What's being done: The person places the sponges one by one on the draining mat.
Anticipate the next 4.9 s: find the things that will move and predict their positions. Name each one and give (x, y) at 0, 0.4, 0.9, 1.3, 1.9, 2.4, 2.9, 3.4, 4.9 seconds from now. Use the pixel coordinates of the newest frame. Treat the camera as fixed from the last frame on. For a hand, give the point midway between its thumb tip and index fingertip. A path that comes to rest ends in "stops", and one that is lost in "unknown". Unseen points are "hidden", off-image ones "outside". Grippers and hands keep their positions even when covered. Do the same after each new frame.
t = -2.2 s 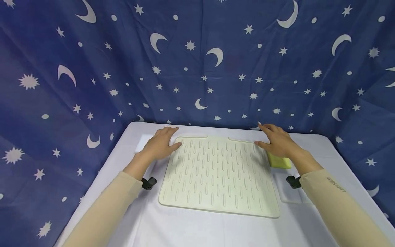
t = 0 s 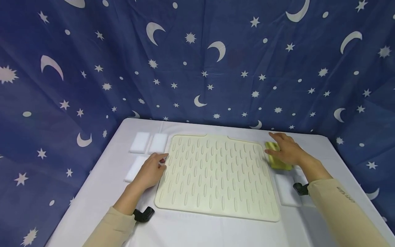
yellow sponge: (278, 158) (278, 156) (276, 156) (276, 156) (275, 156) (274, 154) (269, 155) (262, 156) (254, 157)
right hand: (266, 141) (270, 151) (272, 155) (272, 156) (271, 156) (269, 155) (265, 155) (258, 156) (249, 157)

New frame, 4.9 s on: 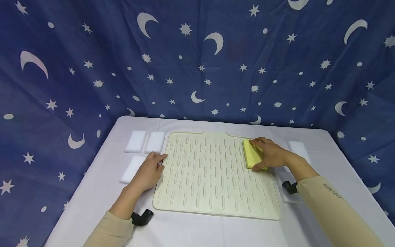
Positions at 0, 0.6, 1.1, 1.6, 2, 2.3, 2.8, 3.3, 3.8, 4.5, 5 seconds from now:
white sponge: (289, 190) (289, 190) (289, 190) (289, 190) (289, 190) (289, 190) (289, 190) (289, 190) (288, 188) (284, 186) (276, 185)
right hand: (249, 154) (250, 154) (255, 154) (262, 159) (271, 165) (275, 171) (278, 182) (280, 189) (280, 189) (276, 186) (269, 186)

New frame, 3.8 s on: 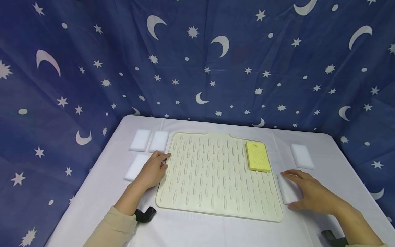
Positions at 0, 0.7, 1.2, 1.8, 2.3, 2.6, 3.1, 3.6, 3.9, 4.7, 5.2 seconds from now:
white sponge: (290, 190) (287, 187) (278, 187) (270, 188) (266, 189) stops
right hand: (282, 191) (278, 188) (271, 188) (263, 189) (259, 190) (258, 190) (256, 190) (256, 189) (256, 190) (260, 189) (271, 185)

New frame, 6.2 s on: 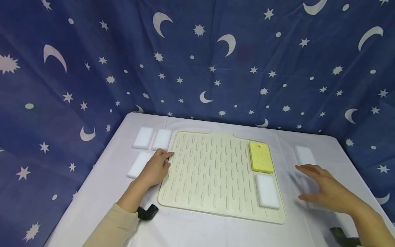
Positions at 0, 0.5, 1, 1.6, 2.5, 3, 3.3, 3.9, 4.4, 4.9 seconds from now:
white sponge: (312, 190) (312, 190) (312, 190) (312, 193) (313, 194) (310, 189) (305, 185) (296, 174) (288, 167) (277, 159)
right hand: (295, 182) (302, 186) (307, 190) (308, 192) (307, 193) (303, 188) (299, 185) (288, 174) (280, 166) (269, 158)

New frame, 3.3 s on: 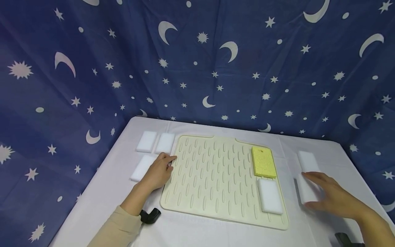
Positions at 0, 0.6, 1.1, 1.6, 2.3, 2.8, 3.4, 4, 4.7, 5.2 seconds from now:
white sponge: (307, 189) (298, 178) (290, 171) (279, 163) (262, 157) (252, 155) (243, 158) stops
right hand: (302, 190) (291, 178) (282, 170) (271, 162) (256, 156) (246, 153) (237, 155) (236, 156) (238, 154) (252, 150)

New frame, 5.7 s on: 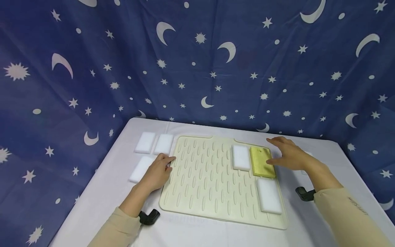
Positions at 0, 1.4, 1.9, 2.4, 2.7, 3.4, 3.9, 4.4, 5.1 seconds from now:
white sponge: (308, 162) (308, 162) (308, 162) (304, 162) (303, 163) (299, 166) (290, 167) (280, 169) (269, 173)
right hand: (265, 150) (297, 162) (300, 163) (300, 163) (300, 163) (292, 164) (281, 165) (271, 167) (259, 172)

